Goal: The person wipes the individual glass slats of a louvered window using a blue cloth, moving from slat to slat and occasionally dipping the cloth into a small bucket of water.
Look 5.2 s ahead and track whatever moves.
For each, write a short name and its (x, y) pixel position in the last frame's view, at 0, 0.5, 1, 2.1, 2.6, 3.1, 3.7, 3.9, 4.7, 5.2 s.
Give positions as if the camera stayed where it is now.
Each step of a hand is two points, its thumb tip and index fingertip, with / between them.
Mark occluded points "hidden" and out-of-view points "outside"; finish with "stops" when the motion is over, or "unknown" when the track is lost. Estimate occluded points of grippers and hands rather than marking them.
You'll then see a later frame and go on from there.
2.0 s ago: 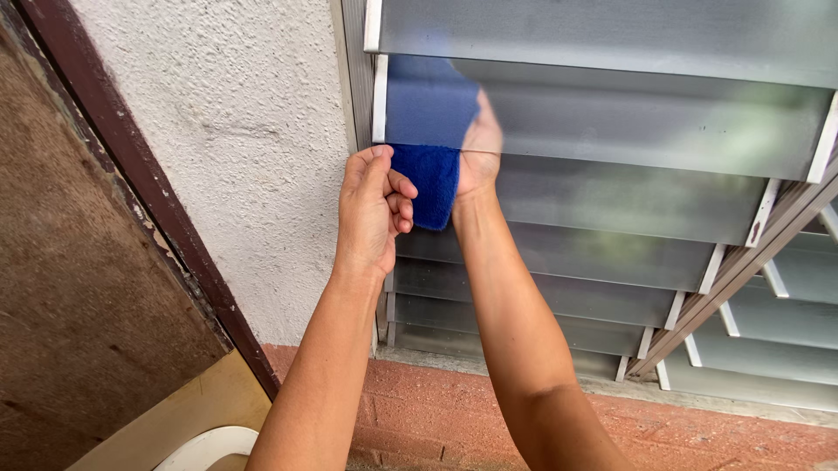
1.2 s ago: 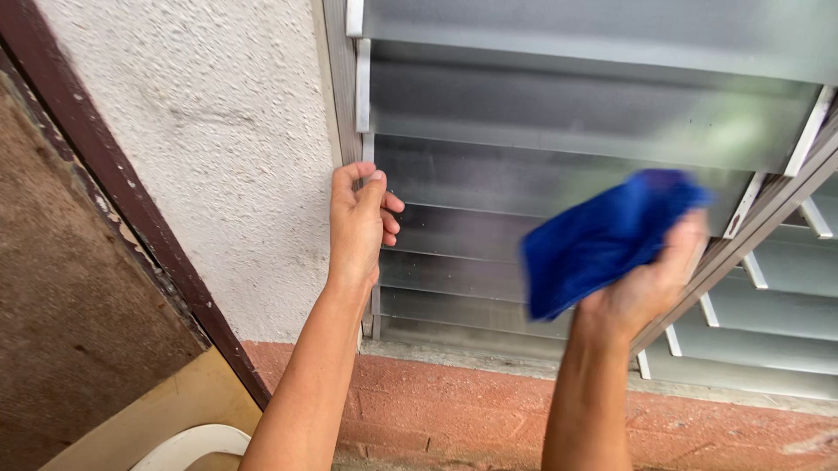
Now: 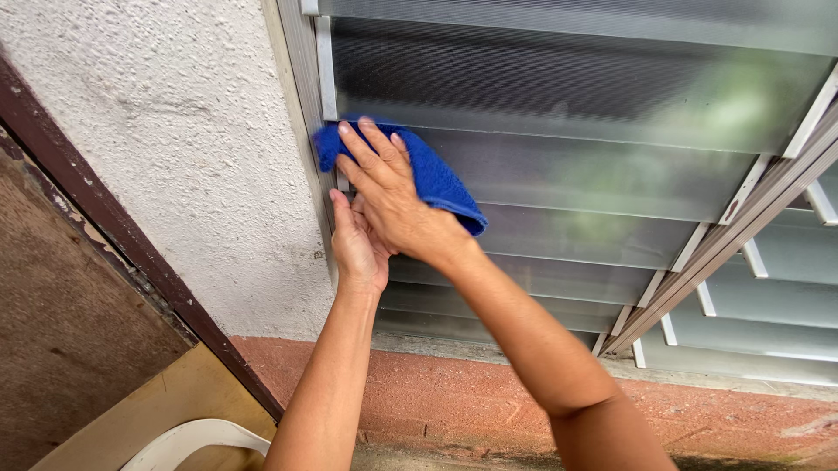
blue cloth: (412, 170) (467, 166) (415, 182) (687, 195) (706, 194) (576, 195) (636, 194) (658, 171) (738, 221) (498, 149)
frosted glass slat: (537, 173) (537, 167) (542, 161) (517, 163) (512, 155) (509, 146) (514, 149) (520, 150) (520, 152) (570, 162)
left hand: (330, 191)/(385, 178) (330, 191)/(365, 192) (328, 204)/(351, 210) (407, 159)/(417, 184) (401, 154)/(403, 181) (406, 149)/(410, 176) (407, 149)/(411, 175) (409, 148)/(413, 177) (409, 154)/(416, 181) (406, 154)/(410, 175)
right hand: (358, 198)/(342, 156) (409, 198)/(405, 139) (396, 206)/(350, 190) (599, 199)/(677, 145) (669, 190)/(666, 148) (501, 229)/(527, 165) (664, 133)/(676, 110) (743, 146)/(721, 109) (775, 230)/outside (480, 146)/(487, 83)

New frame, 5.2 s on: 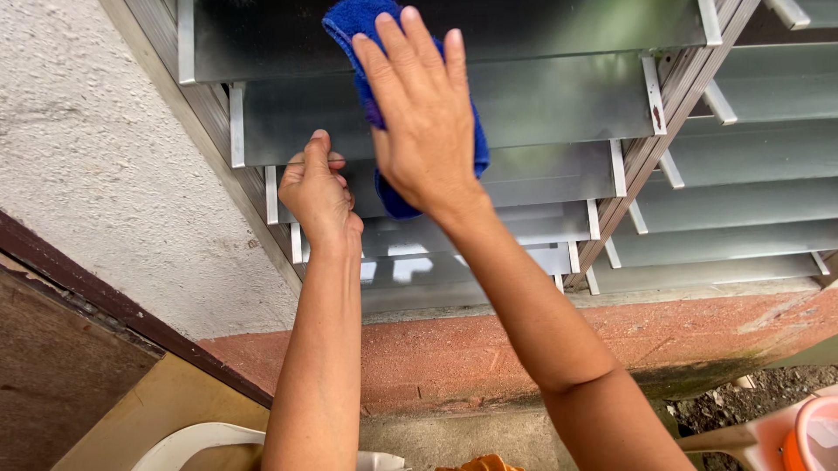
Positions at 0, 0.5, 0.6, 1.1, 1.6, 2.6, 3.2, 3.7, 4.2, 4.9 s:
blue cloth: (403, 107) (596, 75) (539, 95) (316, 58) (441, 248) (603, 186) (423, 153) (436, 145) (341, 166) (353, 214)
frosted glass slat: (491, 107) (436, 112) (431, 111) (445, 107) (446, 111) (448, 111) (451, 114) (454, 110) (447, 112) (451, 119)
left hand: (319, 131)/(329, 152) (317, 132)/(329, 161) (317, 131)/(329, 162) (317, 136)/(331, 152) (324, 134)/(335, 157) (323, 134)/(338, 166) (323, 135)/(336, 166) (324, 132)/(330, 167) (314, 142)/(319, 185) (251, 181)/(287, 202)
right hand: (387, 108)/(371, 36) (535, 55)/outside (469, 46)/outside (213, 73)/(184, 16) (447, 190)/(428, 165) (665, 171)/(648, 136) (472, 122)/(445, 112) (474, 98)/(438, 89) (355, 95)/(335, 106) (365, 146)/(339, 157)

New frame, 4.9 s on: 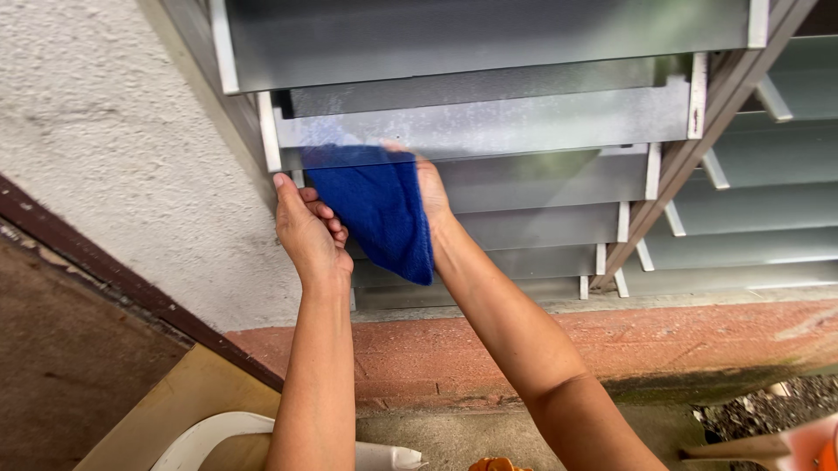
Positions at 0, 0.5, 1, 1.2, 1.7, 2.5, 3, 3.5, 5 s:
blue cloth: (377, 209) (609, 185) (624, 250) (600, 267) (544, 269) (606, 189) (345, 177) (588, 151) (341, 175)
frosted glass slat: (478, 187) (471, 187) (469, 177) (469, 177) (469, 177) (469, 177) (466, 183) (462, 177) (453, 170)
left hand: (279, 175)/(313, 197) (404, 185)/(412, 211) (529, 255)/(528, 247) (571, 270)/(568, 245) (553, 267)/(540, 264) (406, 242)/(395, 227) (332, 243)/(349, 221) (379, 205)/(402, 203) (328, 226)/(358, 185)
right hand: (392, 142)/(365, 153) (676, 138)/(643, 117) (657, 226)/(635, 223) (632, 236)/(608, 227) (609, 272)/(608, 248) (557, 194)/(625, 173) (330, 217)/(325, 178) (554, 170)/(584, 131) (323, 212)/(308, 176)

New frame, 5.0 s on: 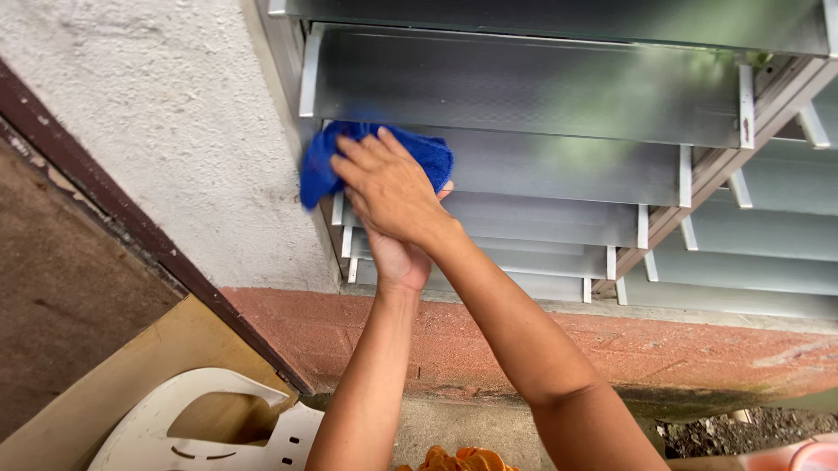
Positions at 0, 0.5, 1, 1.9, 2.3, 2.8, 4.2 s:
blue cloth: (373, 157) (646, 229) (519, 183) (629, 176) (627, 233) (618, 224) (435, 175)
frosted glass slat: (504, 166) (514, 174) (518, 176) (529, 177) (522, 176) (515, 176) (517, 187)
left hand: (353, 208)/(386, 170) (407, 185)/(431, 196) (423, 174)/(430, 201) (424, 176)/(430, 202) (422, 174)/(429, 200) (423, 173)/(429, 199) (417, 191)/(419, 168)
right hand: (350, 193)/(339, 153) (632, 248)/(649, 225) (565, 180)/(535, 163) (675, 184)/(672, 163) (655, 235)/(654, 220) (644, 229)/(634, 213) (473, 163)/(450, 152)

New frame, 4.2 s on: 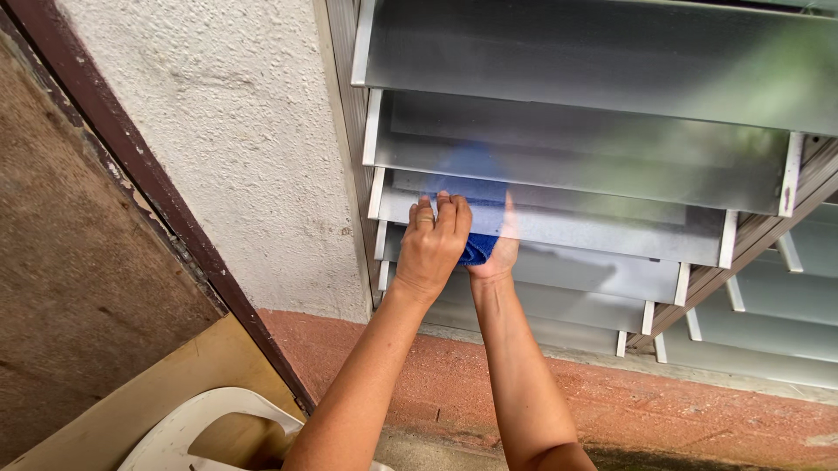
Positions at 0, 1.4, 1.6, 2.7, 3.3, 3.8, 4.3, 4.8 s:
blue cloth: (469, 203) (462, 233) (558, 255) (557, 238) (589, 301) (489, 250) (485, 256) (664, 278)
frosted glass slat: (550, 220) (556, 218) (544, 216) (561, 217) (556, 219) (559, 216) stops
left hand: (451, 216)/(455, 195) (395, 214)/(397, 228) (382, 207)/(403, 222) (391, 189)/(404, 222) stops
right hand: (507, 195)/(486, 183) (507, 210)/(490, 205) (608, 247)/(596, 232) (565, 239)/(561, 221) (590, 300)/(601, 283) (423, 254)/(454, 263) (434, 281)/(432, 237) (630, 287)/(665, 258)

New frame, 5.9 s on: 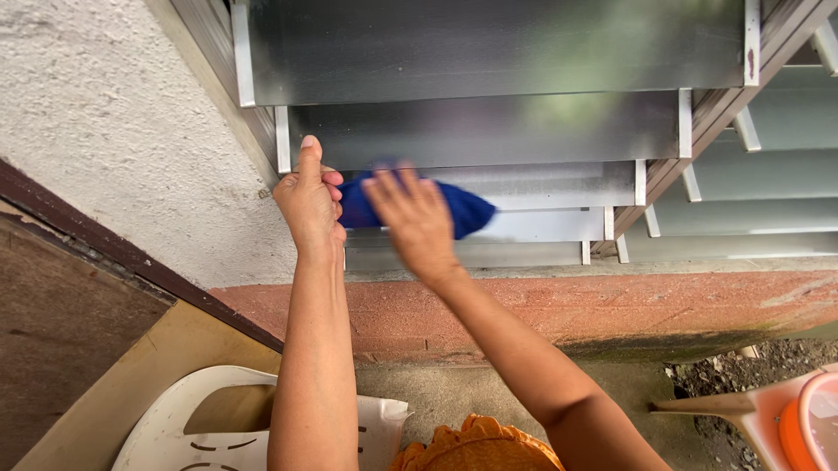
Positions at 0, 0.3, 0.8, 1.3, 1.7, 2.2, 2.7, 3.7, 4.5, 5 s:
blue cloth: (416, 203) (517, 202) (506, 285) (528, 177) (437, 203) (501, 193) (596, 218) (599, 201) (363, 199) (393, 193)
frosted glass slat: (498, 187) (473, 191) (472, 193) (475, 181) (486, 175) (482, 184) (479, 176) (497, 172) (493, 179) (470, 172)
left hand: (309, 138)/(326, 178) (325, 192)/(343, 223) (326, 197)/(341, 219) (323, 185)/(332, 211) (323, 184)/(329, 210) (328, 187)/(332, 209) (322, 185)/(330, 205) (346, 185)/(371, 205) (326, 206)/(336, 224) (315, 201)/(324, 211)
right hand: (398, 213)/(370, 180) (500, 194)/(484, 174) (524, 250)/(515, 253) (557, 171)/(534, 156) (492, 180)/(460, 177) (548, 184)/(535, 179) (633, 216)/(626, 206) (645, 196)/(639, 175) (394, 173)/(374, 177) (428, 173)/(420, 179)

